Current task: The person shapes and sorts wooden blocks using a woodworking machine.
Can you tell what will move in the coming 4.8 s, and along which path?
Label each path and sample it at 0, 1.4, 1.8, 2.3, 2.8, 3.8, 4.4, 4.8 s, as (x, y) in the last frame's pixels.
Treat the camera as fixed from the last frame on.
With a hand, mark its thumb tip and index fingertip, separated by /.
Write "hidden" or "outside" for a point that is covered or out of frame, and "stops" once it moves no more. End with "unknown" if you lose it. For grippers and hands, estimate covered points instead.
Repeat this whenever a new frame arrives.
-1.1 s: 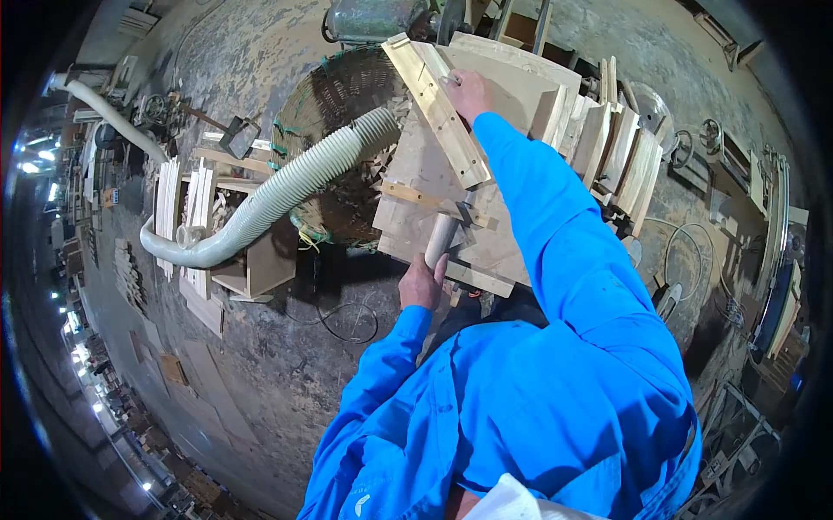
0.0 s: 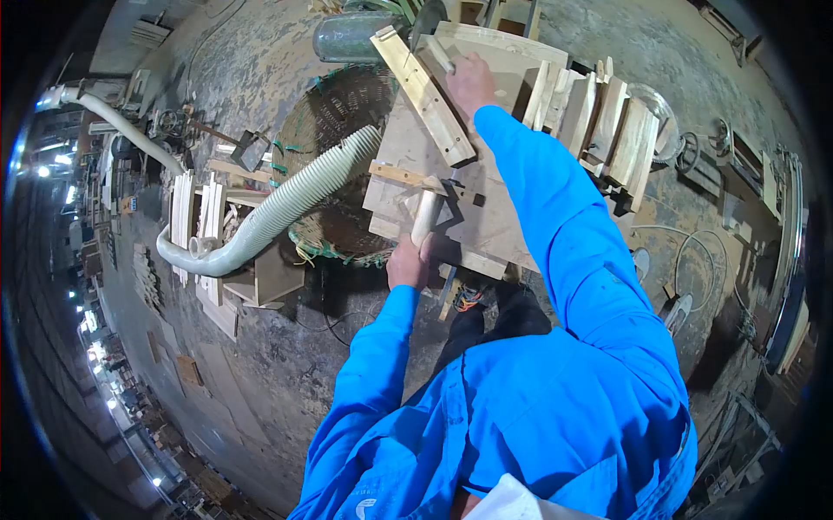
short pale wooden block: (440, 56) (415, 75) (425, 58) (445, 64) (411, 97) (529, 150) stops
short pale wooden block: hidden hidden hidden hidden hidden (528, 181) (467, 151) (428, 132)
sliding wooden saw table with handle and angled fence: (458, 149) (447, 170) (455, 147) (474, 161) (449, 187) (453, 216) (450, 214) (446, 214)
left hand: (431, 235)/(413, 243) (422, 265)/(406, 273) (429, 238)/(413, 247) (431, 235)/(412, 239) (420, 264)/(406, 267) (413, 297)/(398, 300) stops
right hand: (444, 73)/(451, 68) (423, 89)/(425, 85) (430, 66)/(432, 63) (441, 80)/(454, 71) (382, 139)/(386, 122) (483, 225)/(503, 204) (458, 197)/(466, 182) (430, 158)/(445, 148)

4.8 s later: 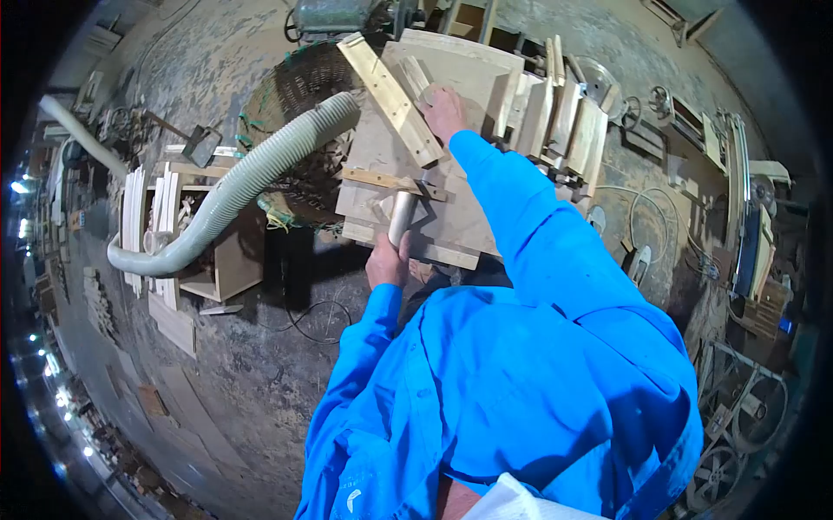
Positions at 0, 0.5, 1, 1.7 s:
short pale wooden block: (416, 81) (393, 63) (400, 42) (415, 19)
sliding wooden saw table with handle and angled fence: (436, 151) (434, 145) (439, 120) (451, 89)
left hand: (407, 234)/(389, 245) (409, 233)/(392, 242) (416, 204)/(398, 215) (426, 164)/(405, 176)
right hand: (418, 103)/(431, 95) (396, 84)/(408, 79) (402, 62)/(414, 60) (412, 36)/(423, 34)

